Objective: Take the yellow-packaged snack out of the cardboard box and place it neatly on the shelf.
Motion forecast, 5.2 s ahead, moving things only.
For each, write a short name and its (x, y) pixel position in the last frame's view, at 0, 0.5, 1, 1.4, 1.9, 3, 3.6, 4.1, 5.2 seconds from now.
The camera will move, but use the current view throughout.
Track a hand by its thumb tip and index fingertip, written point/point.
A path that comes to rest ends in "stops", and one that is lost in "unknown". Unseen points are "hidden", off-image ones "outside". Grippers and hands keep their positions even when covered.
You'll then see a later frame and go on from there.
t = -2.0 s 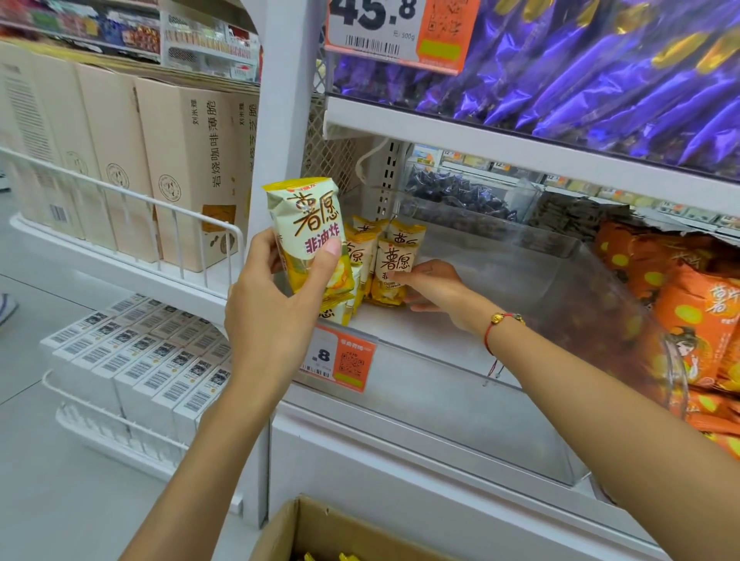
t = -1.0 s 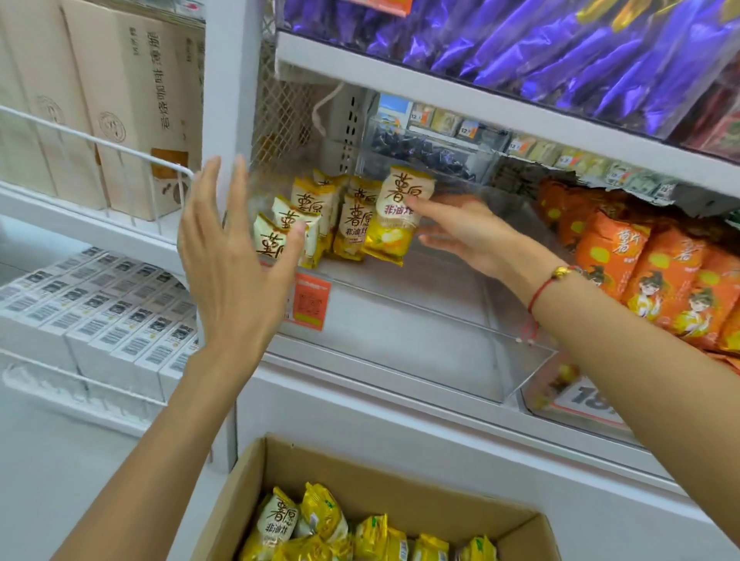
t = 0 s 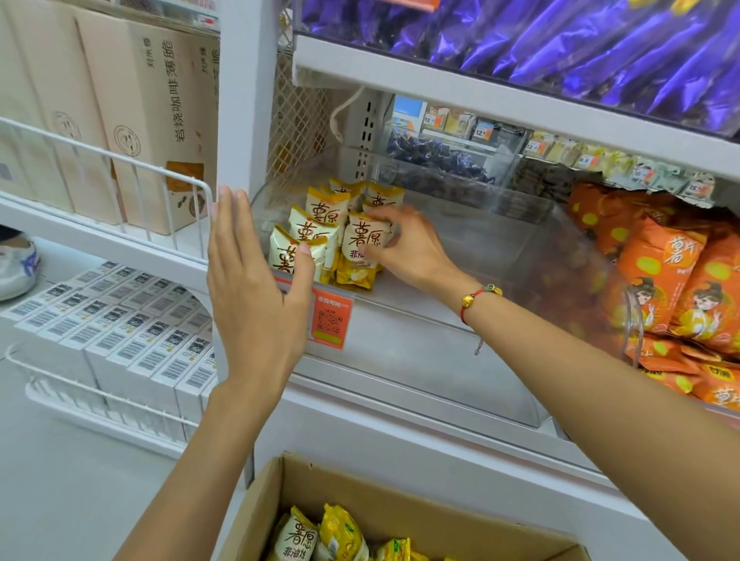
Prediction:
yellow and white snack packet: hidden hidden hidden hidden hidden outside (482, 555) (493, 457) (357, 255)
yellow and white snack packet: hidden hidden hidden outside outside (372, 552) (436, 560) (394, 448) (282, 368)
left hand: (298, 242)/(233, 188) (302, 244)/(234, 189) (370, 343)/(373, 335) outside outside outside/(370, 555) (427, 560)/(421, 535) (410, 446)/(390, 393) (284, 350)/(284, 332)
right hand: (361, 247)/(369, 208) (362, 246)/(373, 206) (419, 410)/(411, 391) outside outside outside (479, 544)/(456, 537) (487, 442)/(468, 418) (347, 256)/(383, 233)

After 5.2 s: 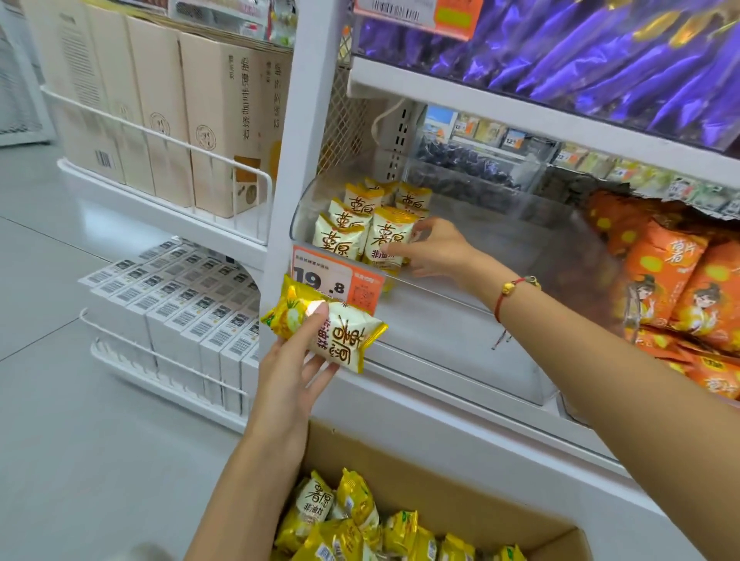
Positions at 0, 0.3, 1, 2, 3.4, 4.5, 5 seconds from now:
yellow and white snack packet: (387, 245) (394, 231) stops
yellow and white snack packet: (325, 325) (357, 304) (386, 255) (375, 267) stops
left hand: (326, 313)/(324, 303) (346, 295)/(355, 284) (337, 243)/(286, 208) (369, 261)/(292, 209) (370, 258)/(294, 211) outside/(323, 522) (349, 521)/(345, 517)
right hand: (378, 245)/(411, 228) (380, 279)/(392, 257) (374, 249)/(383, 231) (371, 270)/(370, 220) (398, 220)/(408, 192) outside/(371, 527) (379, 558)/(393, 536)

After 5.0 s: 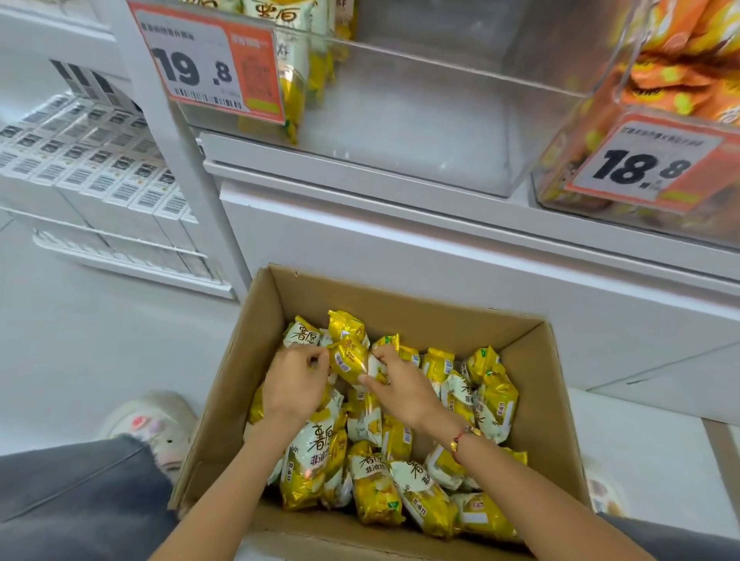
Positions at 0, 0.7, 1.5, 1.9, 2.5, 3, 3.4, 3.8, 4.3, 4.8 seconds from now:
yellow and white snack packet: hidden (380, 490) (405, 351) (416, 289) outside outside outside outside stops
yellow and white snack packet: (347, 331) (319, 353) (331, 315) (336, 239) outside outside outside outside outside (384, 26)
left hand: (326, 347)/(326, 345) (319, 334)/(313, 330) (329, 300)/(342, 300) (336, 252)/(333, 241) outside outside outside outside outside outside
right hand: (359, 370)/(373, 354) (361, 464)/(391, 430) (389, 377)/(390, 336) (370, 308)/(395, 266) outside outside outside outside outside (352, 11)/(377, 4)

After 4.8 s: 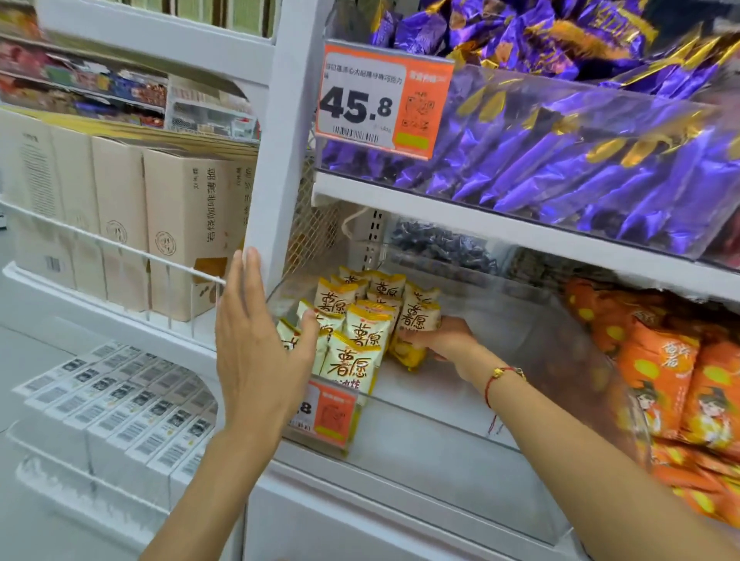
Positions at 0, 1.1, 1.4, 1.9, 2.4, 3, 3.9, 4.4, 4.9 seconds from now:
yellow and white snack packet: hidden hidden hidden outside outside outside outside (543, 350) (411, 350)
yellow and white snack packet: hidden hidden hidden outside outside outside outside (331, 391) (301, 399)
left hand: (307, 305)/(250, 244) (308, 312)/(247, 246) (316, 328)/(271, 279) outside outside outside (385, 521)/(369, 490) (334, 372)/(323, 378) (307, 389)/(307, 361)
right hand: (396, 333)/(413, 325) (401, 326)/(414, 325) (426, 346)/(448, 313) outside outside outside outside (493, 323)/(482, 324) (400, 349)/(412, 347)

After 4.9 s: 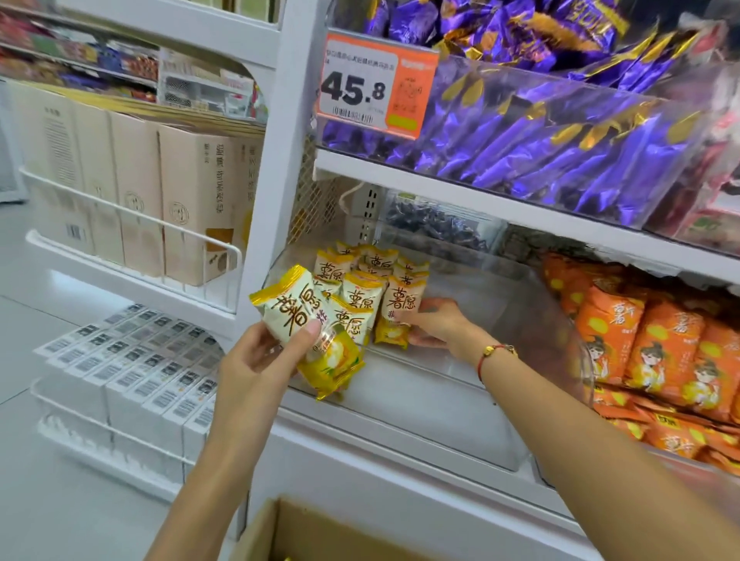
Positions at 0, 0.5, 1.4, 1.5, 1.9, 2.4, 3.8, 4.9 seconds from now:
yellow and white snack packet: (308, 332) (316, 331) (393, 328) (392, 329) (387, 330) (393, 313) stops
yellow and white snack packet: hidden hidden hidden hidden hidden hidden outside (382, 350)
yellow and white snack packet: hidden hidden hidden hidden hidden hidden (369, 493) (290, 376)
left hand: (311, 330)/(310, 313) (315, 327)/(294, 304) (360, 386)/(354, 327) (362, 389)/(355, 328) (365, 390)/(356, 329) (345, 455)/(349, 443) (349, 487)/(382, 492) (283, 375)/(298, 357)
right hand: (391, 314)/(402, 313) (421, 276)/(445, 277) (382, 317)/(403, 299) (384, 329)/(405, 293) (388, 335)/(400, 289) outside/(422, 540) (439, 551)/(438, 526) (374, 339)/(386, 316)

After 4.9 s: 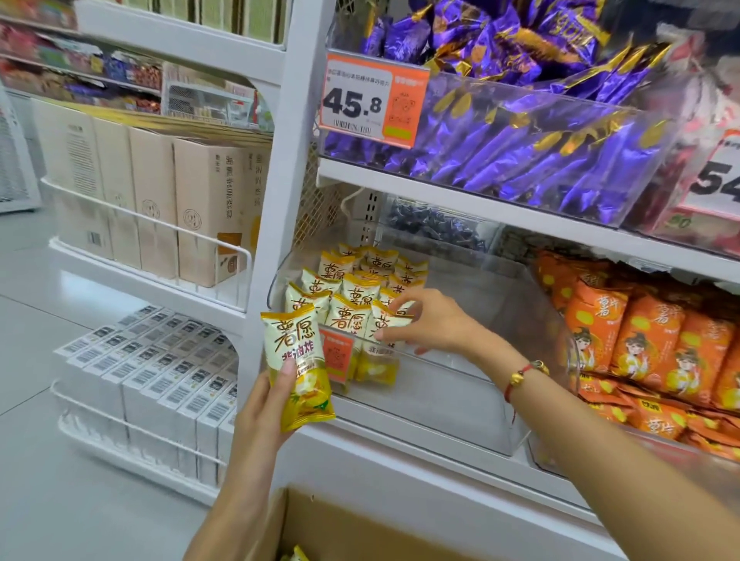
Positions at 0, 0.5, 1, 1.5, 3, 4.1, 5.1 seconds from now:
yellow and white snack packet: (298, 367) (303, 362) (305, 358) (277, 338) (470, 282) (436, 294) (434, 292)
left hand: (292, 366)/(305, 350) (304, 358)/(310, 345) (299, 357)/(311, 343) (271, 339)/(284, 326) (374, 321)/(374, 309) (367, 330)/(370, 327) outside
right hand: (375, 333)/(386, 312) (377, 319)/(388, 298) (363, 327)/(379, 286) (378, 293)/(395, 276) (468, 258)/(477, 265) (426, 310)/(450, 290) outside

